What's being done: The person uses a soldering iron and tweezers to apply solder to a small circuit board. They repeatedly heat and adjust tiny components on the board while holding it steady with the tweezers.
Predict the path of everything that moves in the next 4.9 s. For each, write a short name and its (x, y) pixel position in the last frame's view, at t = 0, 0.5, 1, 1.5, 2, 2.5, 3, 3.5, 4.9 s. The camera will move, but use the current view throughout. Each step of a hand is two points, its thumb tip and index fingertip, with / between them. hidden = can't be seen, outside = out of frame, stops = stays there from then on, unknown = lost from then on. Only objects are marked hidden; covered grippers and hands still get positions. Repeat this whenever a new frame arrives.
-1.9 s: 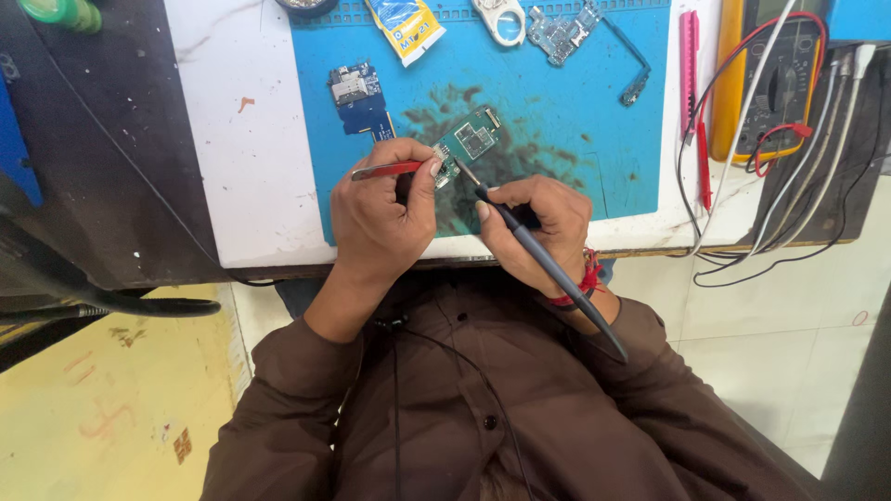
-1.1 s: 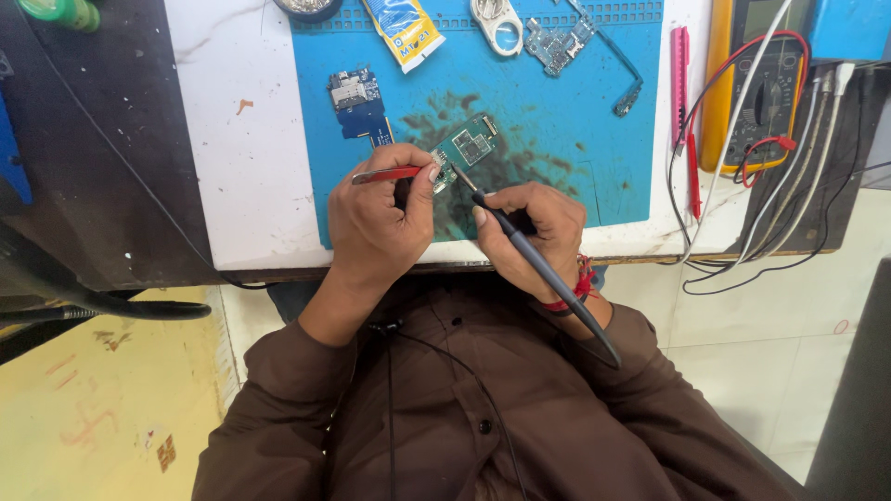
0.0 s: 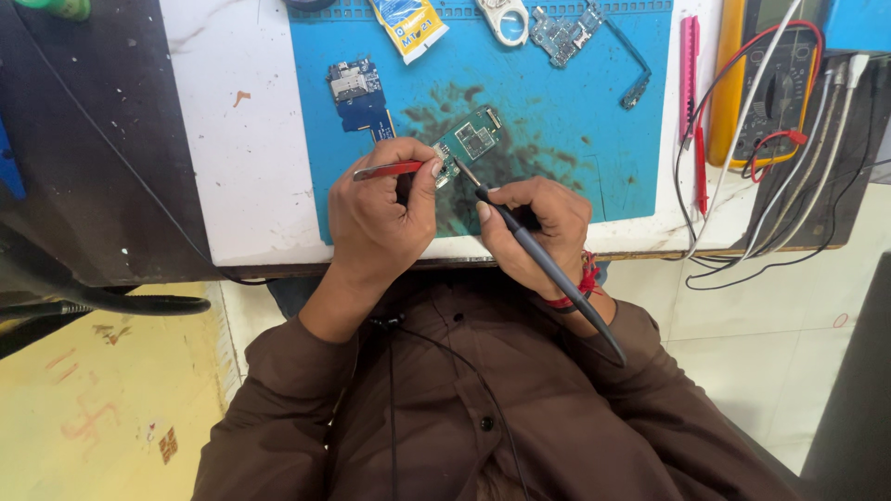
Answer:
left hand: (435, 159)/(427, 158) (436, 160)/(428, 158) (436, 160)/(427, 159) (435, 161)/(427, 159) (436, 160)/(427, 159) (436, 160)/(428, 158) (436, 160)/(428, 158) (437, 161)/(429, 159) outside/(242, 6)

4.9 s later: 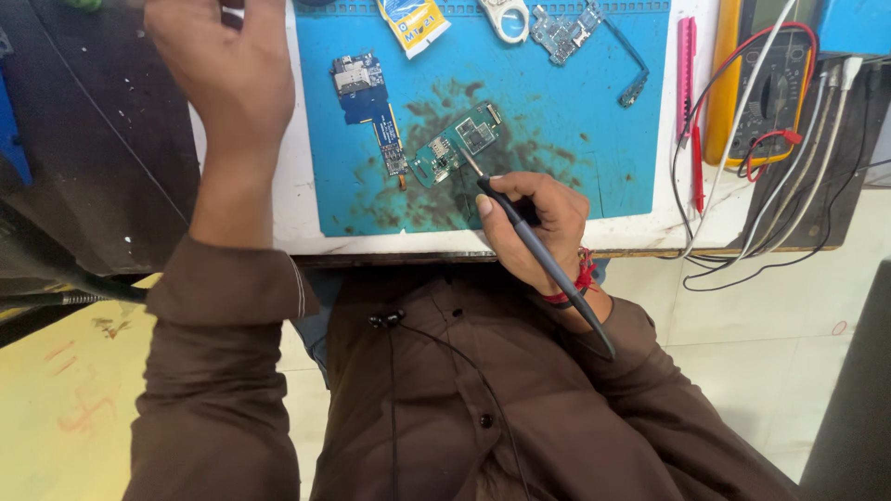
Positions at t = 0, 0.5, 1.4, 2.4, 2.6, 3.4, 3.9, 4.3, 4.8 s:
left hand: outside outside/(264, 18) unknown

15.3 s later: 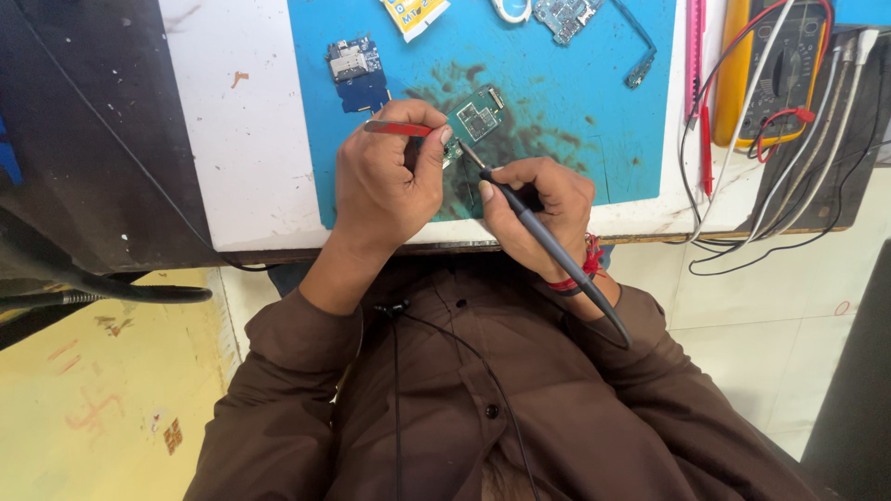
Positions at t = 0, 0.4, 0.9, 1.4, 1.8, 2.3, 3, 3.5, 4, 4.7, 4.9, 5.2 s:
grey and black soldering iron: (539, 234) (562, 208) (561, 225) stops
red tweezers: (406, 129) (388, 154) (400, 152) stops
left hand: (446, 130)/(437, 129) (432, 141)/(423, 140) (440, 146)/(430, 143) stops
right hand: (487, 185)/(501, 176) (501, 162)/(514, 144) (493, 170)/(503, 170) stops

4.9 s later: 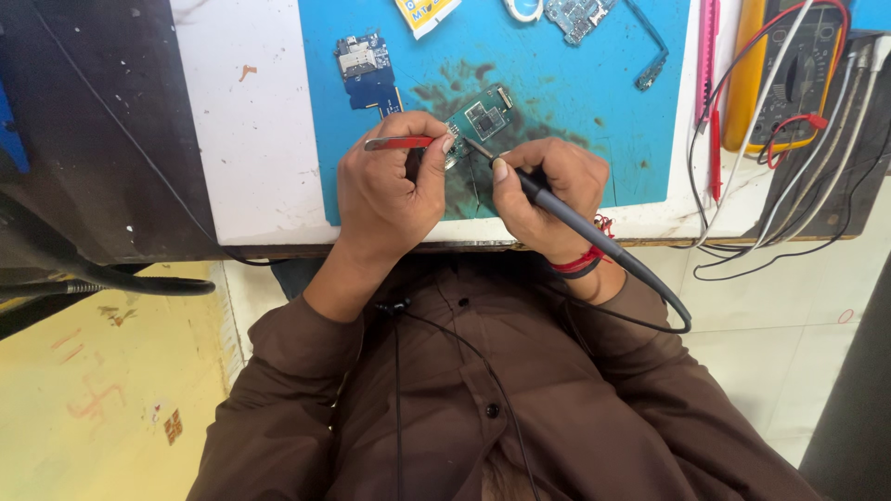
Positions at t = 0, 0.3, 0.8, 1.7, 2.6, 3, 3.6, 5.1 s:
left hand: (448, 137)/(439, 136) (448, 135)/(439, 134) (448, 136)/(439, 135) (450, 137)/(439, 133) (449, 137)/(439, 134) (450, 136)/(440, 133) (449, 135)/(441, 134) (446, 167)/(414, 167)

